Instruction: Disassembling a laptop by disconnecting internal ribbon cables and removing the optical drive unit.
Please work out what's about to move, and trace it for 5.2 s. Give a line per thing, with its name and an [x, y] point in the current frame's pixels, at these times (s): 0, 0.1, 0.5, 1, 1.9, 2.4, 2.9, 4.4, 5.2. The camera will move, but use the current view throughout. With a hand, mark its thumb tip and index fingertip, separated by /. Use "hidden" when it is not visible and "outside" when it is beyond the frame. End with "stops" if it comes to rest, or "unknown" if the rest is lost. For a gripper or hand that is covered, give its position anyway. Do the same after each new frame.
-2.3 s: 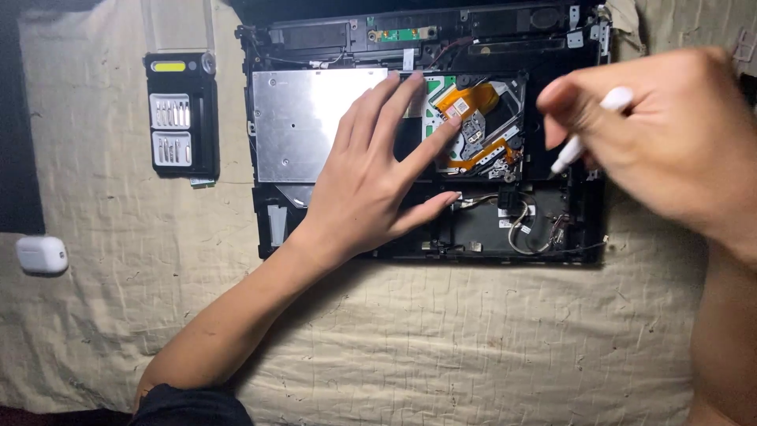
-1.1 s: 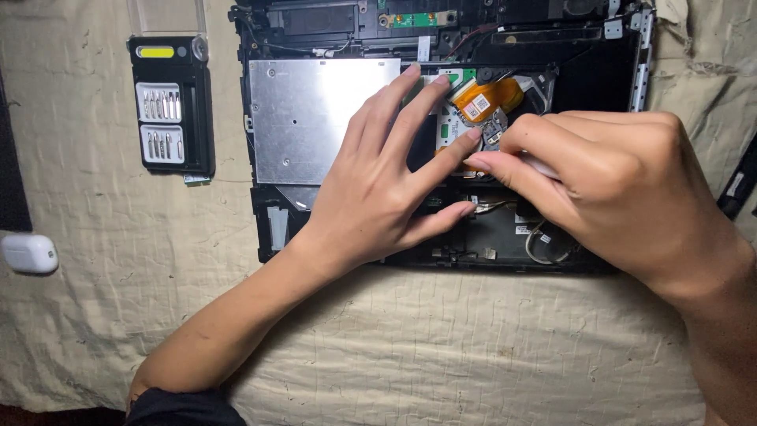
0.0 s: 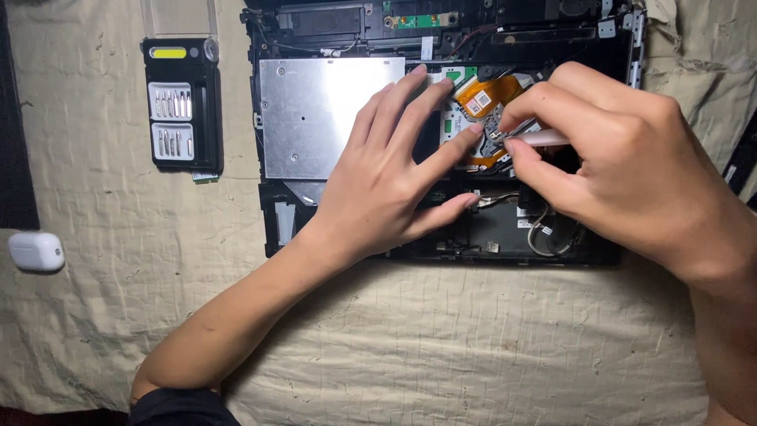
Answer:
white precision screwdriver: [544, 138] [543, 139] [545, 137] [542, 139] [549, 136] [538, 145] [552, 142] [561, 131] [566, 129]
left hand: [481, 194]/[479, 123] [481, 195]/[478, 123] [482, 194]/[478, 126] [481, 194]/[478, 126] [482, 194]/[489, 125] [476, 186]/[486, 126] stops
right hand: [521, 136]/[511, 127] [519, 134]/[513, 126] [518, 127]/[518, 120] [515, 129]/[517, 129] [504, 130]/[498, 113] [489, 137]/[499, 117] [489, 130]/[506, 118] [519, 124]/[510, 91] [515, 115]/[508, 87]

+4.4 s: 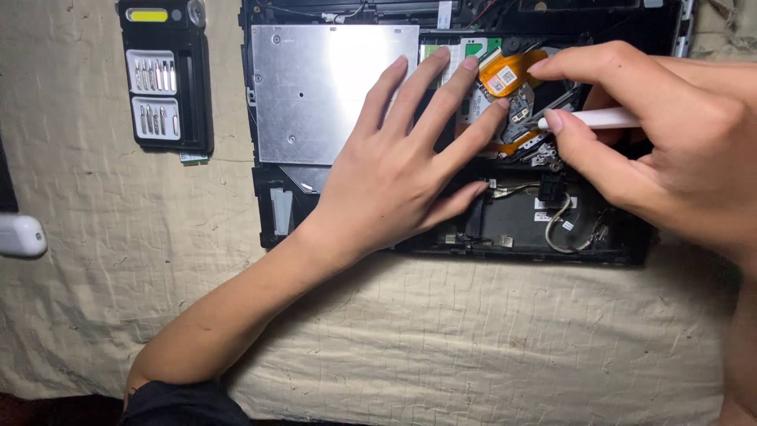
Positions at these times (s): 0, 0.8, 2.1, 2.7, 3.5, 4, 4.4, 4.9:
white precision screwdriver: [598, 120] [605, 117] [616, 131] [567, 115] [577, 114] [572, 114] [587, 111] [565, 121]
right hand: [549, 109]/[542, 71] [545, 98]/[540, 65] [535, 92]/[532, 90] [550, 103]/[524, 73] [553, 96]/[526, 61] [555, 100]/[523, 63] [555, 103]/[535, 50] [552, 101]/[523, 57]

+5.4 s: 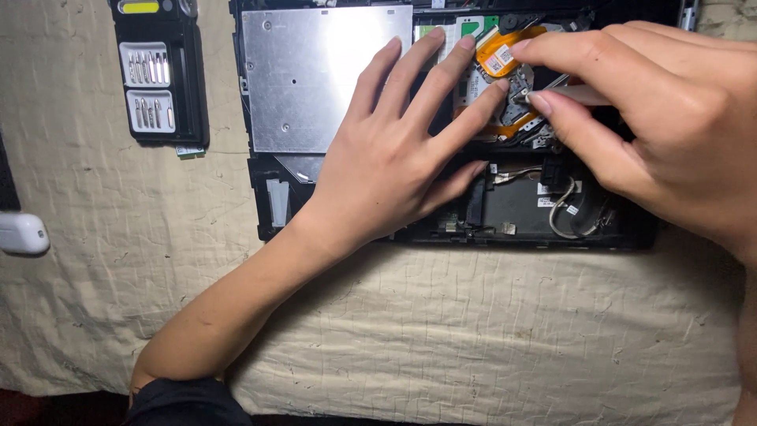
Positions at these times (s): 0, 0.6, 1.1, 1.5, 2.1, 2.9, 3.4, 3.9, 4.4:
white precision screwdriver: [580, 96] [577, 89] [574, 86] [578, 86] [592, 91] hidden hidden [549, 103] [588, 88]
right hand: [532, 87]/[521, 51] [552, 89]/[516, 56] [536, 85]/[514, 48] [549, 80]/[520, 59] [534, 81]/[538, 66] [536, 81]/[526, 54] [540, 89]/[503, 46] [547, 92]/[515, 20] [565, 86]/[535, 26]

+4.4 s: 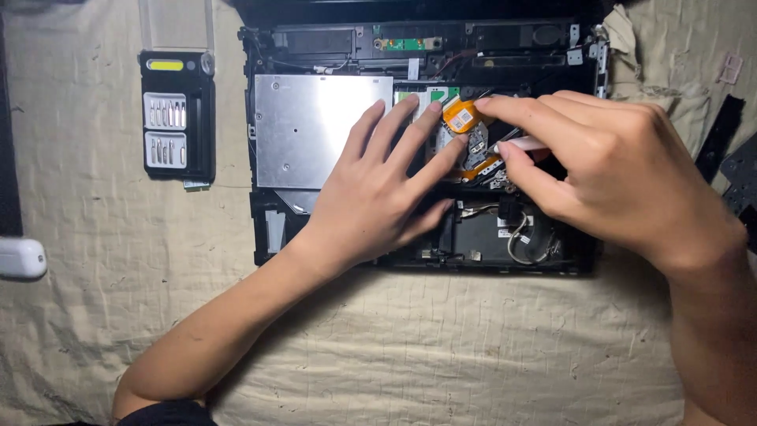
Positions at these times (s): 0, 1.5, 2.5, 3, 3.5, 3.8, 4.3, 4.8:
white precision screwdriver: [525, 144] [564, 122] [553, 124] [579, 101] [548, 121] [534, 124] [563, 103] hidden
optical drive laser carriage with orange ribbon cable: [475, 140] [504, 117] [490, 129] [480, 137] [480, 137] [487, 129] [509, 115] [507, 115]
right hand: [509, 142]/[484, 99] [522, 102]/[513, 86] [510, 111]/[500, 101] [528, 97]/[551, 103] [509, 116]/[504, 82] [504, 115]/[493, 91] [535, 101]/[539, 80] [567, 162]/[518, 110]

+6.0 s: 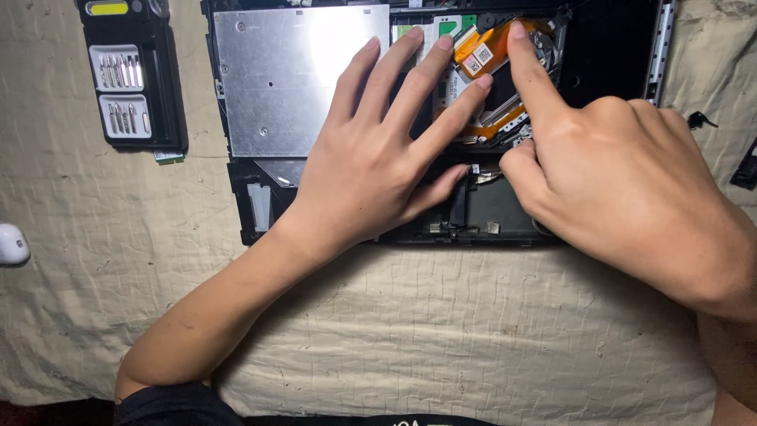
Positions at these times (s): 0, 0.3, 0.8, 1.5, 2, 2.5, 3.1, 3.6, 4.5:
white precision screwdriver: hidden hidden hidden hidden hidden hidden [625, 116] [607, 130] [731, 86]
optical drive laser carriage with orange ribbon cable: [538, 50] [538, 51] [533, 55] [534, 53] [530, 54] [529, 56] [527, 59] [525, 64] [499, 78]
left hand: [473, 161]/[486, 80] [473, 161]/[486, 80] [474, 161]/[484, 80] [474, 162]/[483, 82] [475, 162]/[484, 80] [475, 162]/[483, 80] [475, 161]/[485, 78] [475, 160]/[490, 78] [478, 169]/[507, 90]
right hand: [532, 147]/[517, 22] [538, 131]/[529, 25] [520, 124]/[531, 17] [496, 139]/[502, 27] [496, 135]/[526, 13] [480, 151]/[527, 25] [533, 104]/[562, 36] [551, 124]/[543, 67] [618, 80]/[617, 65]

